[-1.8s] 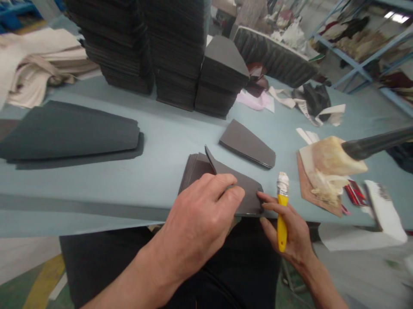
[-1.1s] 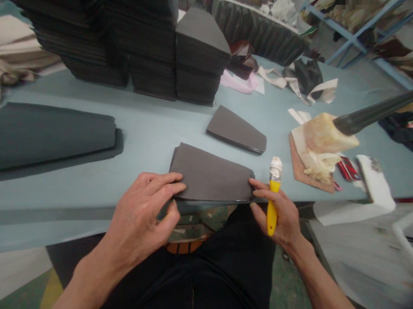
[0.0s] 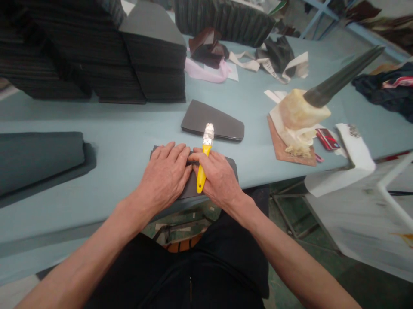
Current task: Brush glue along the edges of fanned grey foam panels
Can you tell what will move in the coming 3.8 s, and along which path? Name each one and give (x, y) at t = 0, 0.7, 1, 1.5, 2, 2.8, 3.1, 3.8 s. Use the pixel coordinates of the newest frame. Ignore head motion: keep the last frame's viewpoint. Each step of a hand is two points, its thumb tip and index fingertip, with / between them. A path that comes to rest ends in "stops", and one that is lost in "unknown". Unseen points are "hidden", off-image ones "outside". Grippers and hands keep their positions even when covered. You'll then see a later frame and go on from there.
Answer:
left hand: (189, 166)/(190, 151) (187, 168)/(187, 150) (187, 168)/(187, 150) (183, 165)/(184, 149) (185, 164)/(183, 147) (200, 177)/(197, 154) (167, 176)/(161, 151) (35, 179)/(38, 168)
right hand: (195, 167)/(187, 161) (191, 173)/(186, 165) (190, 172)/(186, 165) (187, 172)/(185, 165) (191, 165)/(184, 161) (195, 167)/(189, 161) (192, 171)/(191, 165) (192, 172)/(192, 166)

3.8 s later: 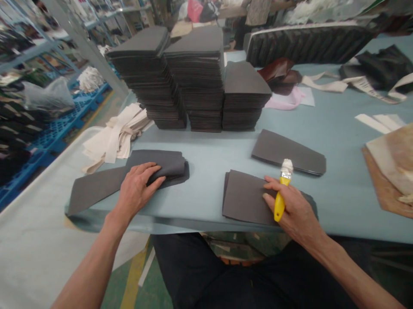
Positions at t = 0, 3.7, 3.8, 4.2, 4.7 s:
yellow-handled glue brush: (283, 191) hidden (300, 209) (237, 179) (220, 179)
dark grey tapered sheet: (154, 166) hidden hidden (189, 188) (191, 190)

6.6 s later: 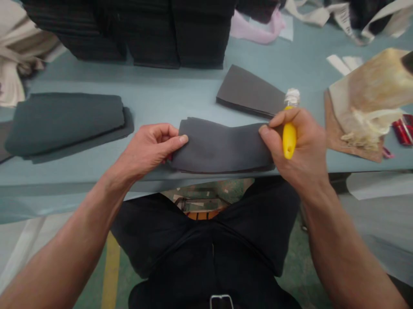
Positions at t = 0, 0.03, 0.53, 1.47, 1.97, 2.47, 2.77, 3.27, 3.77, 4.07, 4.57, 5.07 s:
yellow-handled glue brush: (290, 124) (290, 125) (294, 128) (296, 136) (298, 139) (298, 141) (298, 142) (298, 141) (326, 133) (266, 124) (230, 119) (229, 120)
left hand: (193, 139)/(178, 147) (194, 139)/(179, 148) (199, 140)/(181, 152) (195, 146)/(181, 155) (196, 144)/(178, 153) (191, 146)/(173, 153) (194, 142)/(176, 156) (194, 141)/(177, 156) (193, 137)/(178, 152) (193, 163)/(174, 136) (199, 174)/(181, 134) (200, 176)/(183, 133)
right hand: (263, 129)/(272, 129) (263, 131)/(272, 131) (265, 135)/(275, 133) (267, 144)/(278, 143) (267, 144)/(278, 144) (269, 143)/(279, 144) (269, 143)/(278, 147) (270, 141)/(280, 146) (265, 151)/(292, 142) (229, 145)/(244, 133) (201, 139)/(214, 126) (200, 141)/(212, 127)

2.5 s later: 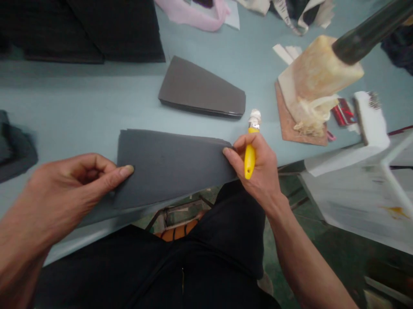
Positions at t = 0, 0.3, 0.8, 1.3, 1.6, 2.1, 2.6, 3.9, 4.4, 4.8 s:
yellow-handled glue brush: (252, 144) (252, 146) (252, 145) (272, 138) (209, 136) (172, 130) (172, 131) (172, 132) (195, 124) (273, 109)
dark grey tapered sheet: (174, 167) (179, 166) (179, 166) (173, 165) (164, 168) (168, 168) (169, 168) (176, 165) (169, 169) (169, 169)
left hand: (131, 171)/(111, 183) (130, 168)/(110, 189) (129, 166)/(111, 189) (125, 162)/(113, 183) (126, 201)/(102, 163) (147, 206)/(107, 160) (152, 205)/(112, 158) (149, 207)/(122, 163) (130, 211)/(108, 169) unknown
right hand: (224, 151)/(235, 150) (225, 150)/(235, 153) (225, 147)/(237, 151) (219, 162)/(244, 149) (173, 165)/(189, 147) (140, 161)/(158, 141) (140, 163)/(156, 142) (146, 164)/(156, 144) (162, 149)/(170, 137) (242, 118)/(249, 113)

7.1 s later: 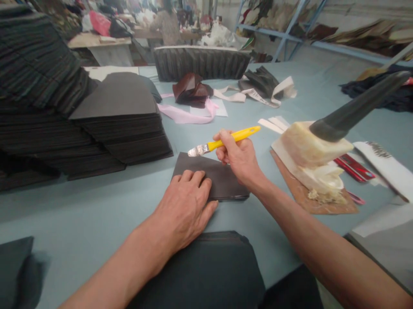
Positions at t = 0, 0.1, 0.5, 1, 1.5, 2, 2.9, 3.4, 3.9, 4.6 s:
yellow-handled glue brush: (223, 142) (219, 139) (206, 133) (203, 135) (211, 137) (228, 140) (268, 152) (288, 158) (274, 182) (196, 187)
left hand: (216, 199)/(209, 190) (216, 199)/(210, 190) (213, 201)/(210, 191) (211, 202)/(208, 194) (208, 199)/(210, 188) (206, 201)/(209, 186) (208, 202)/(207, 182) (208, 200)/(208, 181) (206, 160)/(205, 170) unknown
right hand: (217, 121)/(215, 142) (211, 119)/(210, 142) (192, 121)/(196, 139) (186, 130)/(194, 145) (192, 136)/(203, 147) (209, 142)/(217, 151) (247, 155)/(251, 163) (266, 161)/(271, 170) (250, 179)/(248, 188) (169, 194)/(175, 199)

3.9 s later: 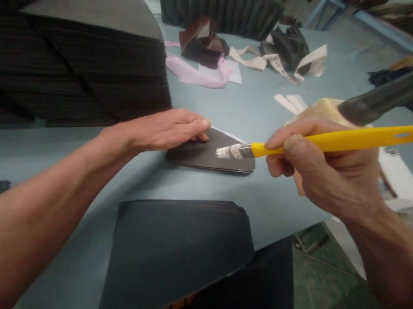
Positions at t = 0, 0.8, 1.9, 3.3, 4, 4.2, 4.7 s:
yellow-handled glue brush: (310, 143) (203, 144) (234, 155) (293, 152) (315, 156) (329, 157) (303, 155)
right hand: (277, 138)/(266, 153) (168, 150)/(173, 159) (203, 161)/(214, 168) (283, 139)/(270, 155) (301, 139)/(293, 155) (318, 138)/(303, 156) (296, 136)/(278, 153)

